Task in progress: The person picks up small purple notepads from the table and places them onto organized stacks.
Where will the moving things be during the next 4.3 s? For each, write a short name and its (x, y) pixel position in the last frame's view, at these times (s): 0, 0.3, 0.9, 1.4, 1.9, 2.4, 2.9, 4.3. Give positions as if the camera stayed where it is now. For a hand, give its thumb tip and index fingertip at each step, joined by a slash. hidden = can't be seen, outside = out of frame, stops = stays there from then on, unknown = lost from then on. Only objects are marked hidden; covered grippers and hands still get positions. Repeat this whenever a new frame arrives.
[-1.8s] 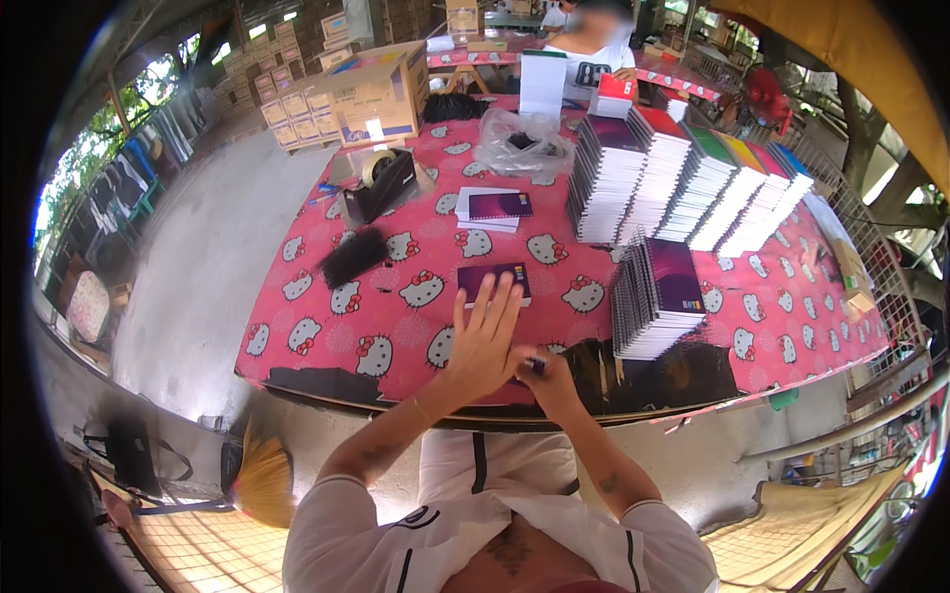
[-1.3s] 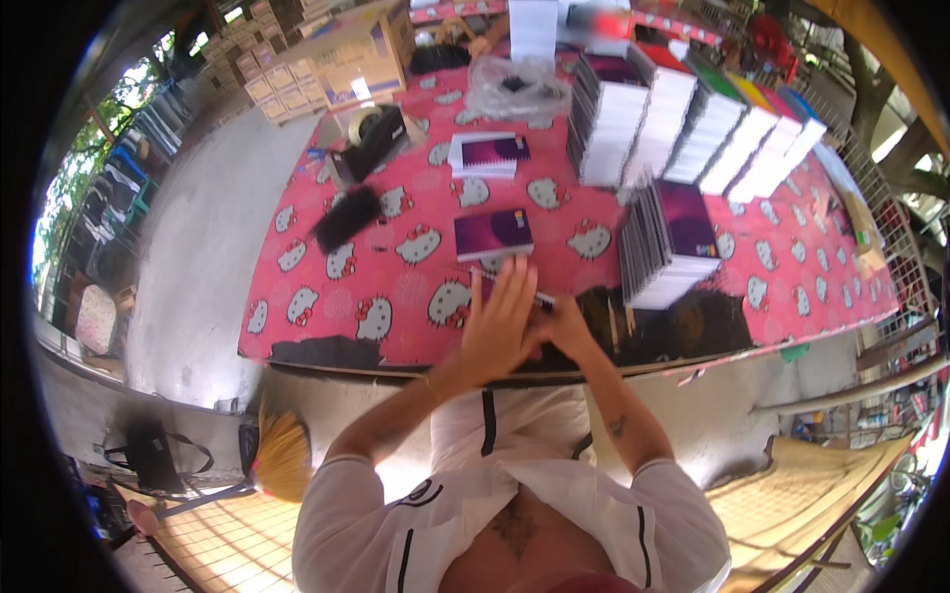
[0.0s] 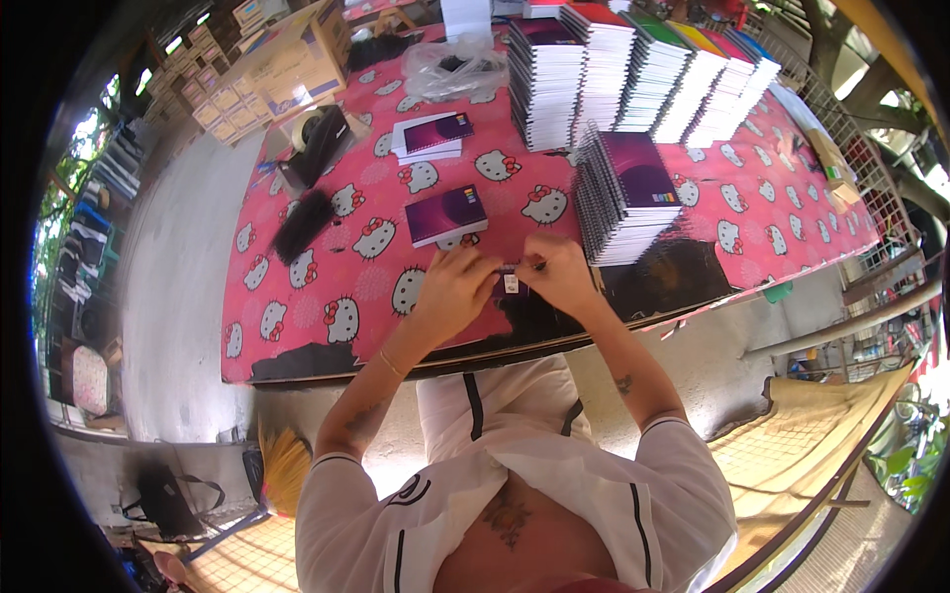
small purple notepad: (497, 282) (542, 213) (637, 165) stops
small purple notepad: (445, 213) (445, 213) (445, 213) (441, 209) (444, 207) (445, 211) (470, 263) (467, 275)
left hand: (495, 278)/(494, 264) (554, 215)/(556, 195) (605, 121)/(602, 106) (450, 233)/(448, 217) (445, 214)/(446, 208) (445, 207)/(443, 201) (454, 263)/(461, 246) (417, 276)/(413, 260)
right hand: (520, 265)/(526, 256) (552, 264)/(569, 205) (661, 180)/(669, 160) (539, 224)/(538, 191) (481, 232)/(483, 207) (483, 212)/(475, 199) (479, 264)/(481, 217) (483, 275)/(478, 262)

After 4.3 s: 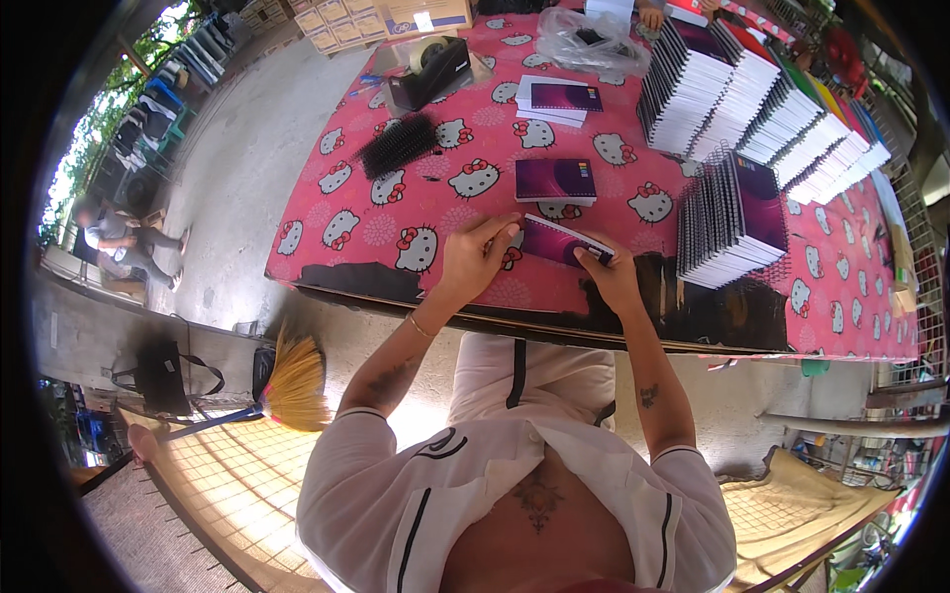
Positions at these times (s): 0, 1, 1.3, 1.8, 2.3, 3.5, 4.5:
small purple notepad: (564, 245) (572, 258) (582, 260) (590, 263) (586, 271) (567, 264) (582, 273)
left hand: (515, 229)/(515, 212) (555, 270)/(541, 214) (573, 287)/(562, 226) (588, 296)/(574, 226) (568, 279)/(580, 233) (606, 322)/(610, 259) (597, 272)/(598, 260)
right hand: (577, 250)/(575, 236) (582, 260)/(583, 246) (591, 259)/(592, 247) (589, 268)/(589, 257) (583, 275)/(583, 264) (582, 279)/(581, 260) (609, 284)/(610, 272)

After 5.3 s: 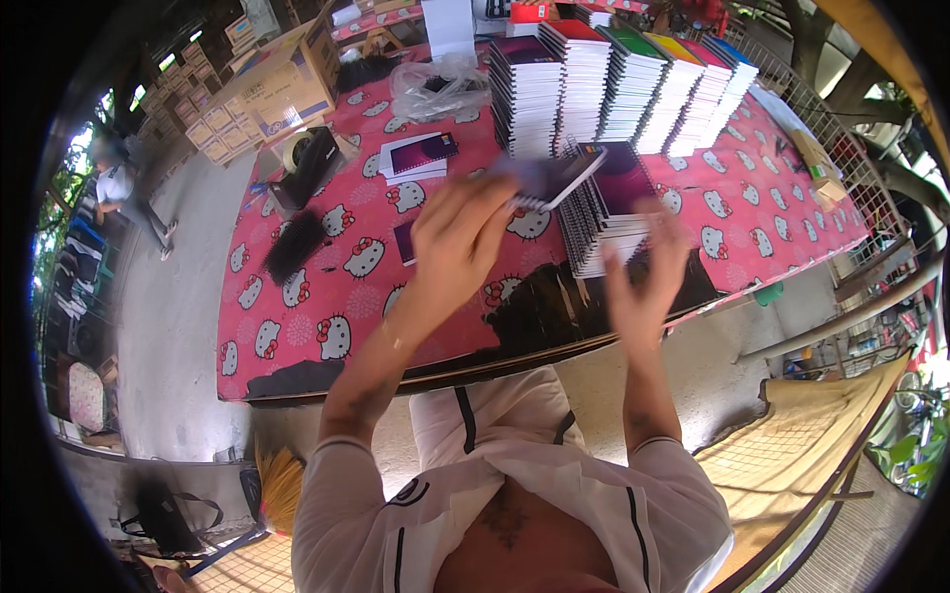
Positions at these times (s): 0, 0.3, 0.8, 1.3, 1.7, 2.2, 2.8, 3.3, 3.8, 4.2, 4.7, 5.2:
small purple notepad: (549, 178) (619, 176) stops
small purple notepad: (411, 239) (411, 239) (440, 229) (435, 227) (434, 232) (430, 227) (449, 291) (468, 292) (464, 292) (462, 291) (459, 295) (459, 302)
left hand: (507, 211)/(517, 193) (582, 186)/(606, 178) (447, 236)/(445, 220) (436, 231)/(434, 226) (430, 230)/(430, 227) (434, 229)/(431, 220) (439, 294)/(435, 268) (324, 241)/(317, 234) (393, 277)/(391, 266) (413, 293)/(410, 281) (435, 294)/(422, 266) (431, 292)/(430, 278)
right hand: (602, 244)/(633, 208) (635, 214)/(654, 182) (689, 268)/(706, 239) (473, 252)/(478, 227) (477, 238)/(471, 216) (466, 234)/(462, 195) (470, 287)/(471, 271) (486, 289)/(486, 277) (482, 297)/(472, 282) (480, 295)/(470, 279) (481, 297)/(471, 281) (478, 303)/(472, 287)

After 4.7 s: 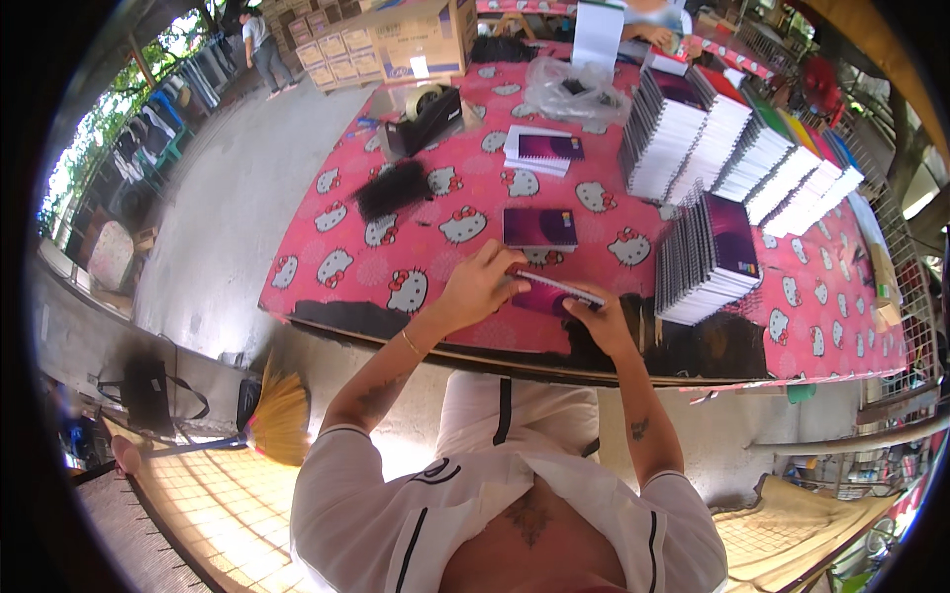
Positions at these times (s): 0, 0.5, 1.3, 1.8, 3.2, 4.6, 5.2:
small purple notepad: (552, 295) (553, 302) (562, 292) (563, 305) (550, 313) (560, 311) (713, 260)
right hand: (564, 303)/(560, 285) (562, 308)/(560, 291) (566, 305)/(566, 285) (565, 309)/(563, 293) (558, 316)/(554, 297) (592, 315)/(591, 307) (732, 277)/(748, 235)

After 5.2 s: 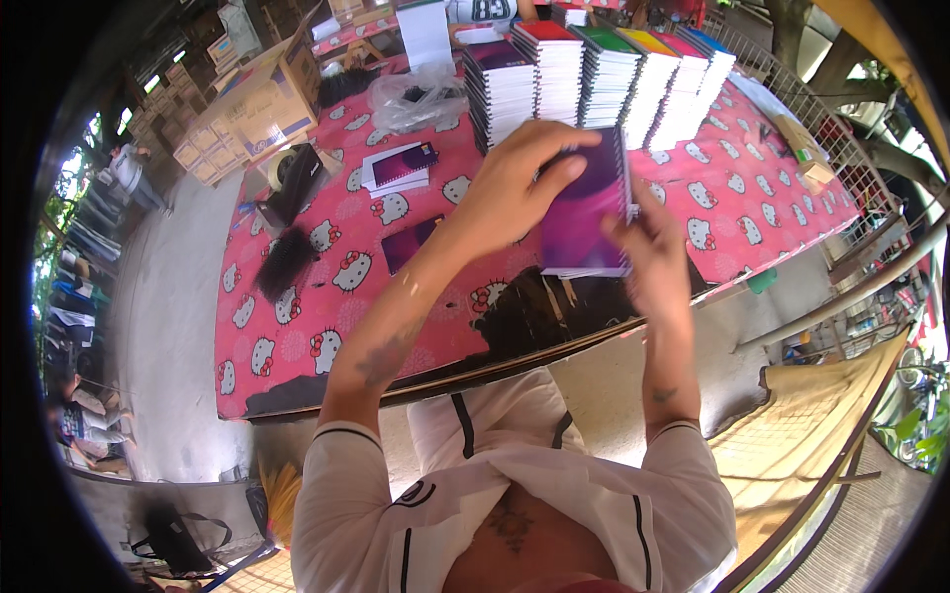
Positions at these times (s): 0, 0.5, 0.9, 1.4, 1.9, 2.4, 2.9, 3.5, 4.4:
small purple notepad: (585, 205) (603, 167) stops
small purple notepad: (413, 242) (413, 242) (421, 236) (427, 252) (458, 291) stops
left hand: (583, 167)/(592, 140) (524, 141)/(520, 129) (428, 252)/(426, 238) (427, 254)/(428, 242) (371, 282)/(363, 263) (400, 295)/(399, 284) (403, 289)/(402, 291) (419, 288)/(416, 272) (462, 330)/(438, 285)
right hand: (604, 215)/(611, 166) (631, 169)/(632, 153) (484, 262)/(480, 234) (465, 265)/(468, 230) (481, 289)/(479, 273) (472, 294)/(464, 277) stops

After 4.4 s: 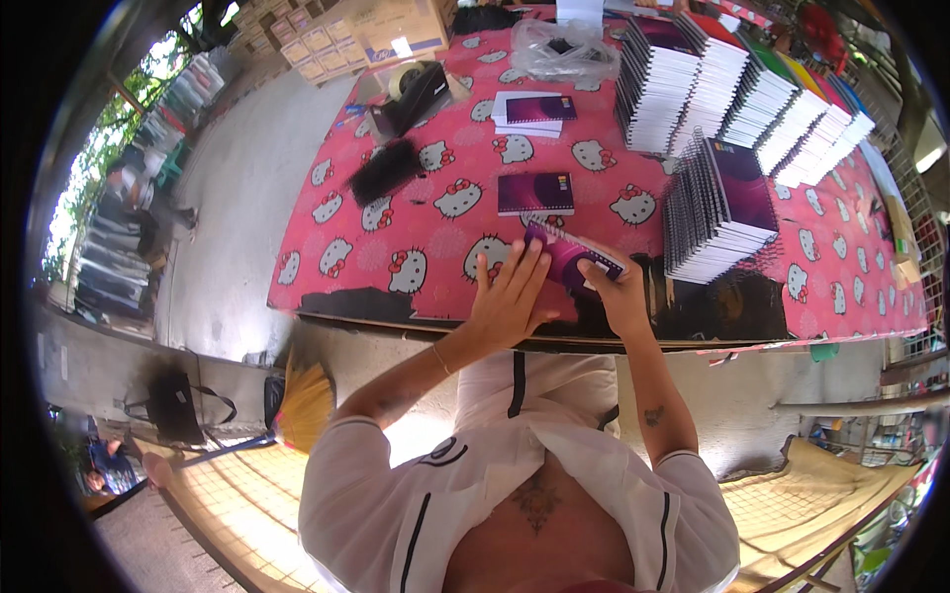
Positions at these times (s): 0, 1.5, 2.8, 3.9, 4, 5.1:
small purple notepad: (568, 258) (560, 275) (555, 277) (577, 272) (584, 257) (742, 180)
left hand: (554, 292)/(546, 239) (566, 306)/(549, 242) (583, 298)/(582, 252) (570, 259)/(583, 249) (570, 249)/(585, 239) (540, 212)/(544, 198)
right hand: (580, 262)/(576, 240) (569, 273)/(564, 250) (563, 283)/(566, 265) (610, 268)/(620, 258) (619, 265)/(629, 252) (626, 271)/(629, 245)

